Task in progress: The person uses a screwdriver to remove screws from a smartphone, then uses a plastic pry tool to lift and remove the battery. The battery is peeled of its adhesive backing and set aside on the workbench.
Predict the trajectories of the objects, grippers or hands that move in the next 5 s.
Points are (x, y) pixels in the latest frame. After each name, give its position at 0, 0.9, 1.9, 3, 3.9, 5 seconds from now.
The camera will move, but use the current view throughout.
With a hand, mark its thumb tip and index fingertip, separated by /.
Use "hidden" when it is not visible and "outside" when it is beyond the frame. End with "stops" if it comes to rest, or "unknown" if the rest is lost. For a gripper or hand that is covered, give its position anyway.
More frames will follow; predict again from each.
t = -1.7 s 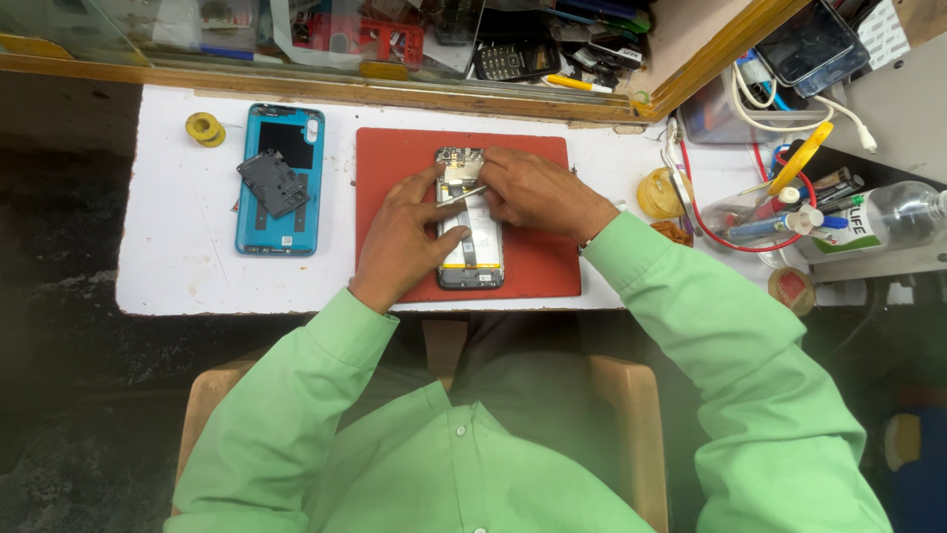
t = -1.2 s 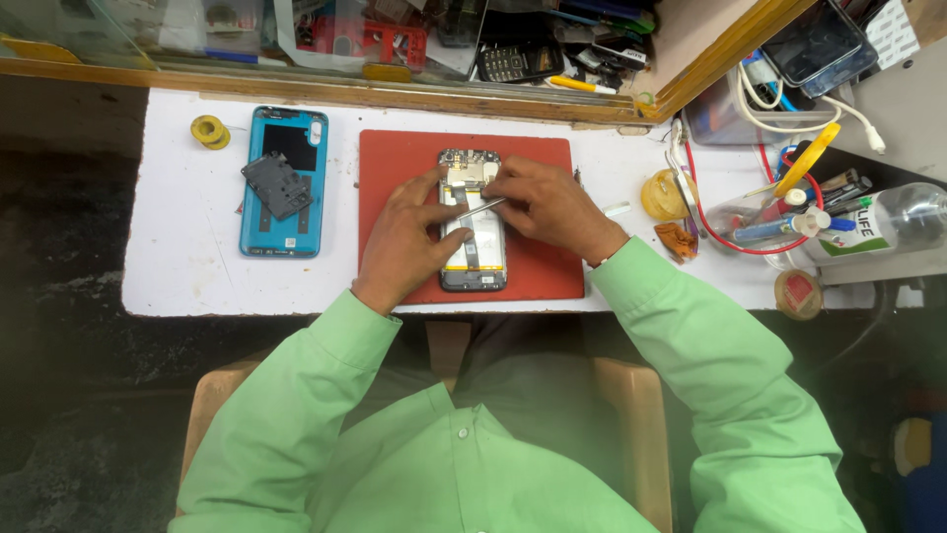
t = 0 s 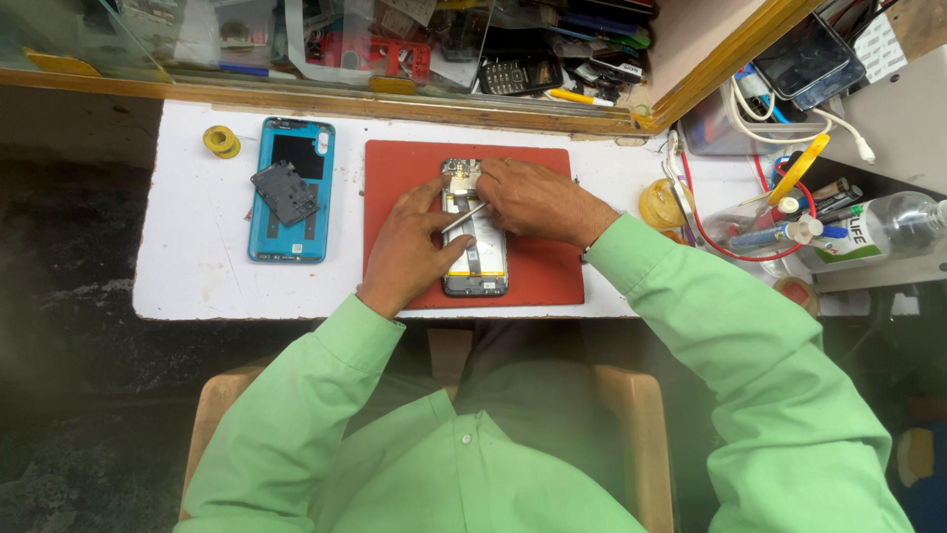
metal tweezers: (469, 215) (502, 201) (492, 177) (504, 199) (539, 182) (492, 271)
left hand: (469, 244)/(462, 220) (468, 242)/(467, 216) (467, 243)/(466, 218) (482, 209)/(480, 202) (490, 209)/(483, 198) (472, 197)/(483, 188)
right hand: (499, 213)/(498, 199) (498, 214)/(494, 199) (494, 178)/(500, 166) (519, 204)/(504, 187) (527, 198)/(520, 190) (504, 264)/(484, 245)

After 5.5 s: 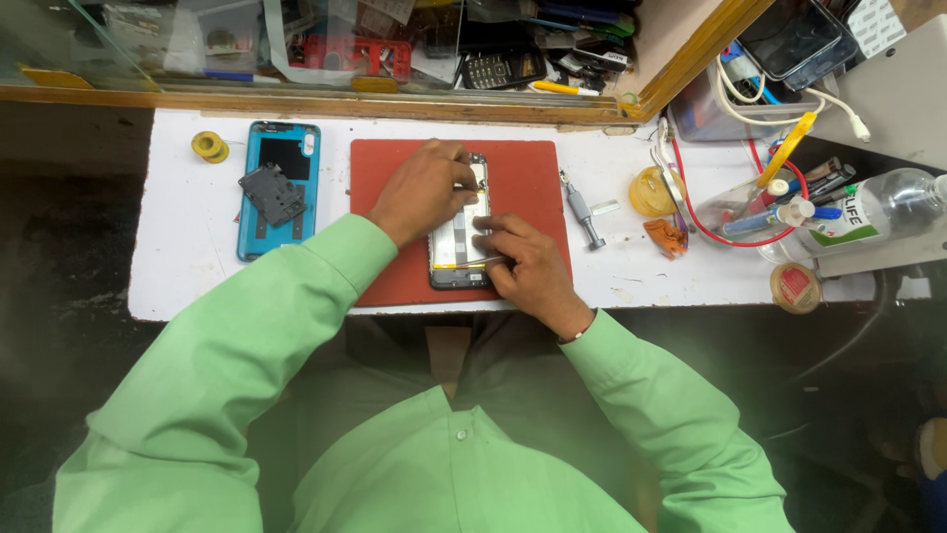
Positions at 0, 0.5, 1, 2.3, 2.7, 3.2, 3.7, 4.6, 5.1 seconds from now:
metal tweezers: (488, 262) (487, 263) (483, 263) (482, 276) (507, 233) (515, 193) (496, 187) stops
left hand: (472, 199)/(469, 188) (467, 191)/(468, 183) (467, 178)/(463, 179) (469, 165)/(474, 159) (464, 206)/(461, 191) (475, 174)/(467, 174) (480, 163)/(467, 168) (468, 189)/(468, 184) (514, 278)/(484, 219)
right hand: (497, 257)/(479, 242) (496, 258)/(478, 242) (498, 261)/(478, 242) (497, 264)/(478, 246) (501, 243)/(496, 230) (521, 199)/(519, 191) (507, 186)/(507, 184) stops

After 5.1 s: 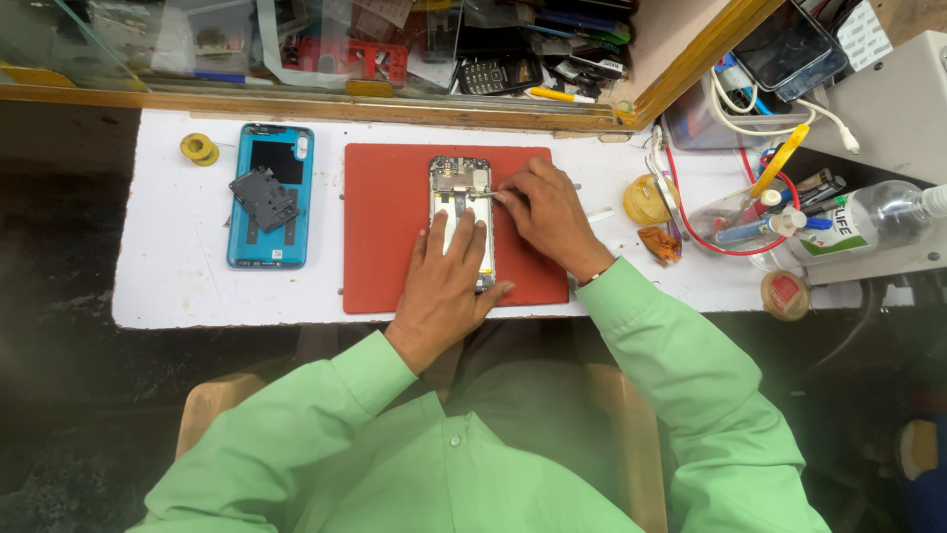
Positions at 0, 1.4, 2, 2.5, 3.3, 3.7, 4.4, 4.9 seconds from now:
metal tweezers: (490, 194) (504, 149) (519, 95) (515, 137) (499, 182) (497, 183) (508, 126) (501, 168)
white adhesive strip: hidden (480, 168) (489, 138) (485, 160) (478, 188) (479, 189) (482, 154) (479, 178)
right hand: (500, 194)/(507, 191) (504, 154)/(514, 153) (521, 98)/(532, 101) (514, 141)/(523, 135) (507, 186)/(512, 182) (506, 187)/(512, 184) (518, 126)/(523, 125) (508, 169)/(511, 165)

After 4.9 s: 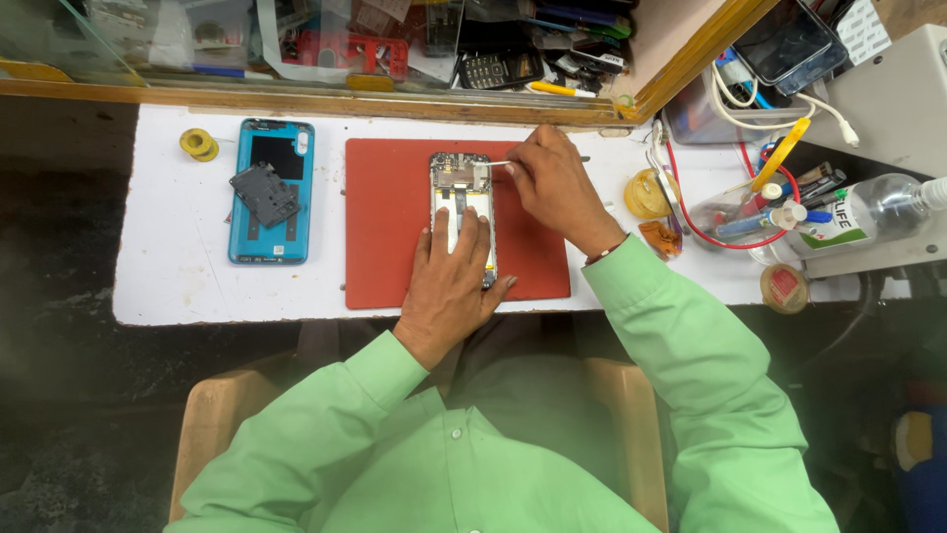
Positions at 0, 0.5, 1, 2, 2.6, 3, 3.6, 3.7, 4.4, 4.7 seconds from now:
metal tweezers: (502, 163) (499, 179) (497, 175) (510, 112) (503, 155) (499, 174) (494, 181) (496, 178) (514, 118) (519, 93)
white adhesive strip: (479, 173) (478, 185) (481, 179) (484, 145) (481, 170) (480, 180) (480, 185) (480, 183) (485, 145) (489, 133)
right hand: (508, 164)/(512, 160) (507, 182)/(510, 178) (501, 180)/(503, 171) (514, 117)/(517, 110) (504, 162)/(512, 151) (509, 181)/(511, 174) (504, 185)/(500, 177) (504, 182)/(505, 176) (518, 122)/(521, 115) (526, 98)/(528, 92)

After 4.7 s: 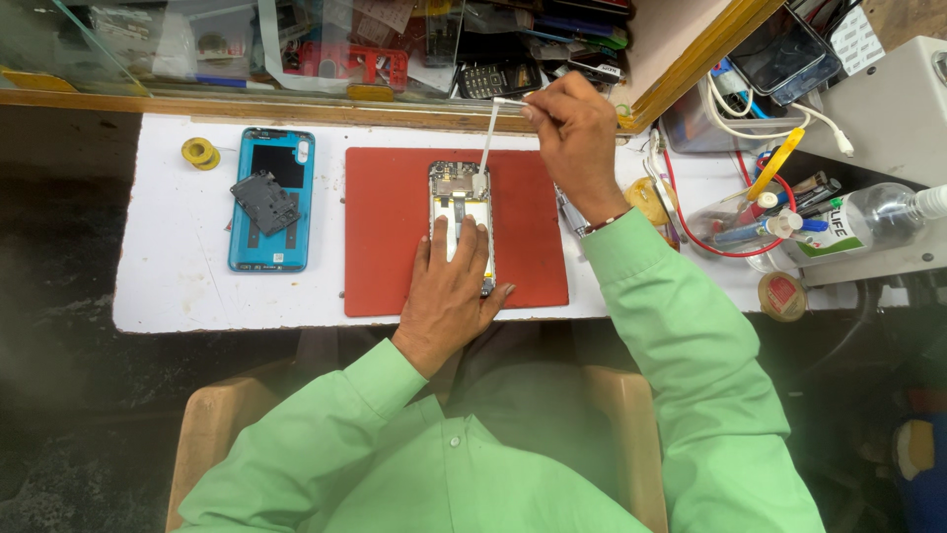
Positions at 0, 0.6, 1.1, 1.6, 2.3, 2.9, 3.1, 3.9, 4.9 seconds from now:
metal tweezers: (518, 102) (501, 185) (496, 190) (492, 193) (508, 118) (524, 86) (513, 137) (495, 187) (512, 114)
white adhesive strip: (488, 142) (478, 191) (478, 194) (478, 196) (484, 148) (492, 133) (483, 163) (478, 193) (485, 148)
right hand: (524, 108)/(527, 102) (508, 189)/(510, 182) (506, 193)/(507, 187) (501, 194)/(506, 191) (520, 120)/(525, 120) (534, 88)/(540, 88) (517, 141)/(520, 132) (503, 191)/(510, 187) (521, 118)/(527, 120)

